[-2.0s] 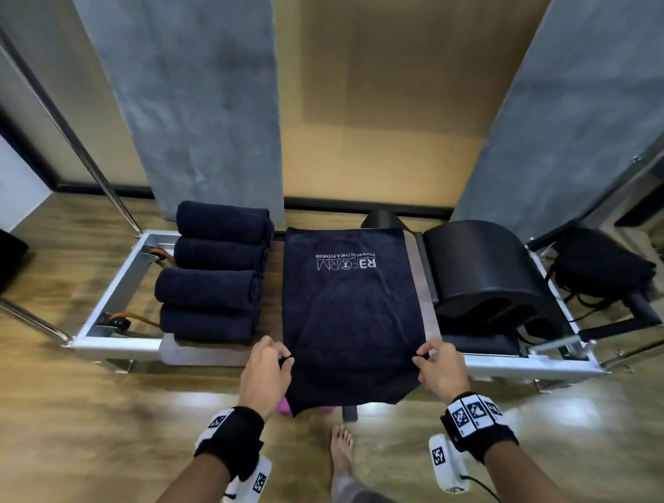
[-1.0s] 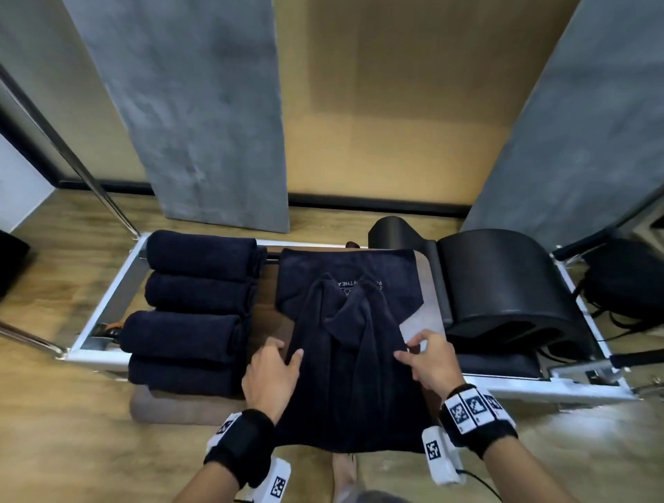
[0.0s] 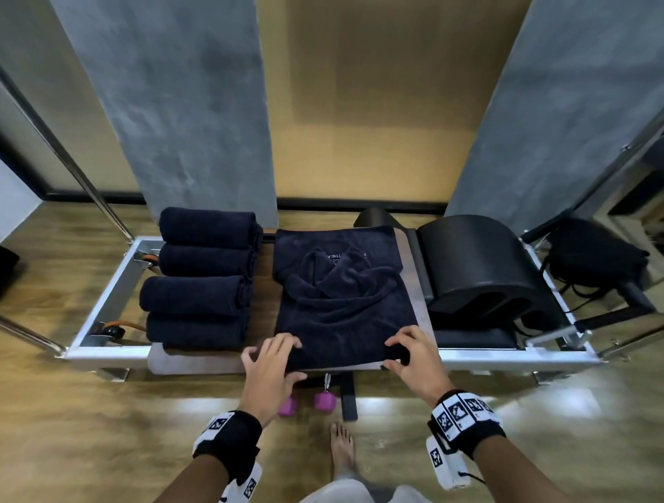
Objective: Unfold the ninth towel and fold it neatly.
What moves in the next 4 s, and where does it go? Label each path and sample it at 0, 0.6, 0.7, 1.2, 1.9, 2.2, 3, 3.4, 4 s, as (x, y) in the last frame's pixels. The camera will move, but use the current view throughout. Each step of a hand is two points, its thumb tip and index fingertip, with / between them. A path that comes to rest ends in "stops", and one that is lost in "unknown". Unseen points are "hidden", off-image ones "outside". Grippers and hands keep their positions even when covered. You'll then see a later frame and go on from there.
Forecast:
navy towel with white logo: (342, 301) (341, 278) (342, 276) (347, 260) (347, 266) (352, 259) (349, 242) (354, 265) (354, 316)
left hand: (308, 377)/(302, 351) (294, 299)/(294, 302) (290, 278)/(292, 278) (288, 220)/(288, 219) (291, 233)/(291, 229) (297, 229)/(293, 220) (251, 188)/(247, 191) (237, 207)/(233, 210) (236, 210)/(231, 217)
right hand: (383, 363)/(385, 346) (410, 318)/(403, 312) (412, 282)/(410, 277) (399, 218)/(399, 216) (390, 229)/(390, 224) (396, 223)/(398, 222) (460, 197)/(463, 198) (473, 210)/(476, 217) (491, 213)/(486, 224)

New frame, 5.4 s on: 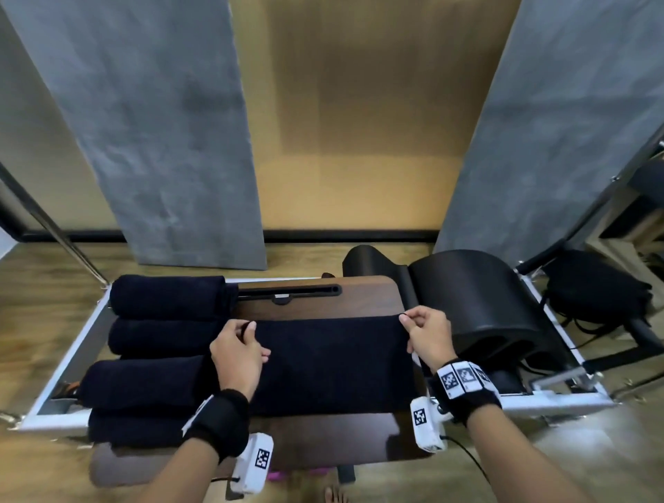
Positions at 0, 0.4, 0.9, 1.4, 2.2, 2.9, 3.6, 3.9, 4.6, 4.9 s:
navy towel with white logo: (330, 365) (338, 362) (330, 361) (332, 375) (331, 381) (334, 374) (333, 359) (335, 360) (337, 345) (337, 342)
left hand: (248, 325)/(253, 328) (268, 327)/(260, 313) (329, 363)/(320, 377) (324, 478)/(313, 446) (300, 424)/(295, 420) (324, 438)/(325, 427) (327, 413)/(326, 392) (316, 396)/(322, 387) (329, 366)/(315, 355) (322, 340)/(310, 345)
right hand: (405, 319)/(404, 325) (398, 322)/(399, 316) (386, 395)/(376, 400) (345, 482)/(344, 447) (352, 457)/(354, 440) (365, 419)/(354, 421) (354, 420)/(349, 411) (346, 392)/(343, 379) (351, 358)/(348, 352) (349, 371)/(343, 341)

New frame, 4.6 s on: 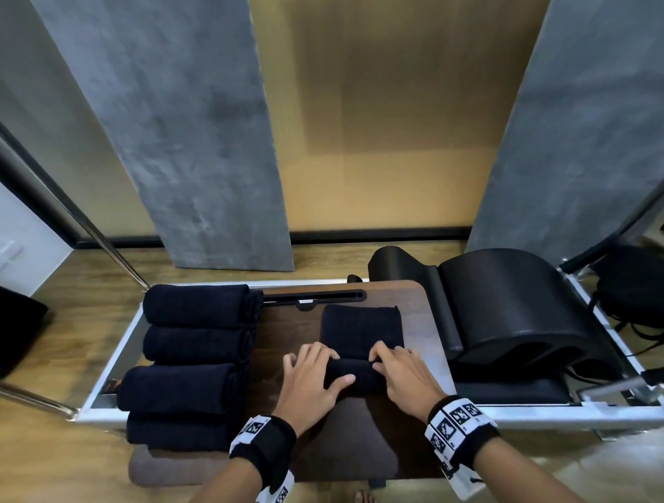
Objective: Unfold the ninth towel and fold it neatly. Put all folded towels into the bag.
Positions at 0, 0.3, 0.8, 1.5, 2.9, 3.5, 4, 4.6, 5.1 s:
navy towel with white logo: (360, 353) (361, 350) (364, 340) (369, 336) (176, 351) (171, 350) stops
left hand: (352, 375)/(339, 362) (345, 348)/(334, 351) (333, 332)/(330, 325) (343, 308)/(329, 321) (102, 342)/(120, 329) (291, 393)/(294, 402) (579, 467)/(574, 478) outside outside
right hand: (375, 366)/(372, 361) (373, 380)/(368, 348) (380, 329)/(385, 329) (395, 319)/(404, 327) (201, 354)/(213, 332) (340, 395)/(334, 382) outside/(600, 498) outside outside

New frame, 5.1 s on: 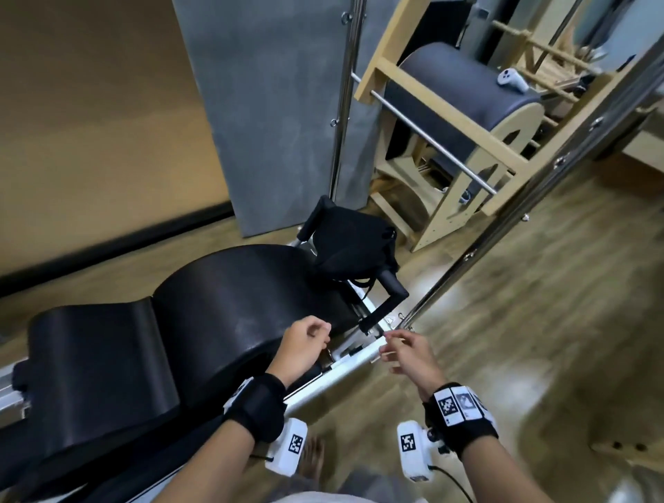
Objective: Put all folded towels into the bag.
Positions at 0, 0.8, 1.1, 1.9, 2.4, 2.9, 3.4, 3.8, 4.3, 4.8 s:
black fabric bag: (353, 244) (352, 247) (352, 250) (330, 250) (226, 355) outside outside outside outside outside
left hand: (325, 325)/(330, 331) (315, 257)/(306, 261) (323, 255)/(314, 254) (277, 261)/(291, 246) (69, 406)/(59, 351) unknown
right hand: (390, 337)/(384, 337) (379, 226)/(383, 229) (383, 236)/(386, 230) (372, 224)/(369, 212) (285, 262)/(269, 252) outside outside outside outside outside

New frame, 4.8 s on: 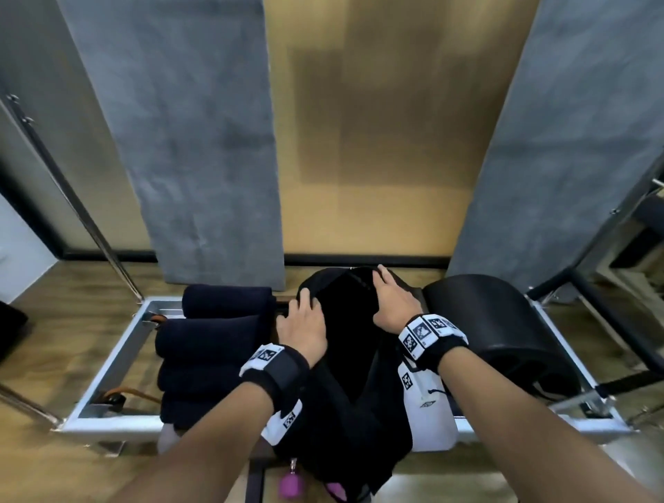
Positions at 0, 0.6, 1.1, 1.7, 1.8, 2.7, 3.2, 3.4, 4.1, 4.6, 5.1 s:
navy towel with white logo: (211, 337) (211, 337) (202, 336) (196, 314) (218, 302) (357, 339) hidden hidden hidden hidden hidden
black fabric bag: (351, 379) (350, 381) (330, 382) (330, 382) (330, 382) (332, 378) (324, 371) (330, 374) (302, 388) (275, 369) (275, 369)
rolled navy towel: (228, 301) (228, 301) (228, 301) (228, 301) (228, 301) (228, 301) (228, 301) (228, 301) (228, 301) (220, 302) (228, 276)
left hand: (316, 334)/(316, 298) (339, 333)/(328, 304) (213, 335)/(219, 355) (190, 312)/(180, 325) (216, 298)/(203, 303) (312, 347)/(313, 324) (308, 357)/(300, 303) (311, 354)/(303, 305) (273, 321)/(265, 312) (225, 318)/(231, 324) (230, 267)/(246, 282)
right hand: (382, 314)/(374, 272) (359, 316)/(351, 273) (230, 338)/(233, 301) (194, 352)/(216, 330) (210, 338)/(240, 321) (341, 317)/(340, 318) (310, 343)/(309, 318) (309, 346)/(308, 319) (292, 280)/(295, 284) (237, 312)/(241, 295) (222, 287)/(247, 279)

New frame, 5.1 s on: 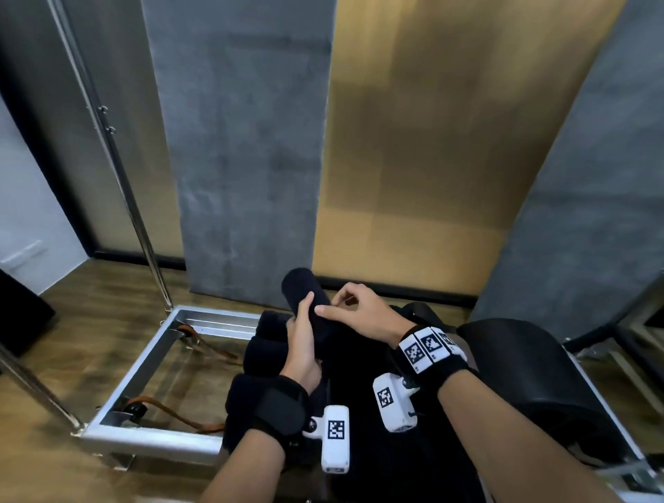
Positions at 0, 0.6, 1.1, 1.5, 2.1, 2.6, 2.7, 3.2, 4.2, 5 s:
black fabric bag: (399, 415) (399, 415) (418, 420) (419, 417) (423, 413) (420, 422) (418, 423) (413, 424) stops
rolled navy towel: (308, 301) (426, 314) (420, 382) hidden hidden hidden hidden hidden hidden hidden
rolled navy towel: (266, 356) (266, 356) (266, 356) (266, 356) (266, 356) (266, 356) (266, 356) (283, 355) (335, 306) (427, 337)
left hand: (319, 294)/(323, 308) (416, 307)/(417, 324) (384, 388)/(388, 344) (383, 390)/(396, 340) (383, 381)/(388, 333) (397, 373)/(395, 337) (402, 364)/(397, 332) (298, 366)/(301, 371) (344, 287)/(361, 301) (427, 305)/(438, 321)
right hand: (315, 314)/(333, 308) (432, 317)/(422, 286) (425, 358)/(415, 344) (413, 357)/(404, 333) (411, 372)/(410, 343) (417, 354)/(410, 343) (412, 330)/(410, 333) (310, 372)/(311, 349) (337, 323)/(355, 301) (433, 320)/(434, 292)

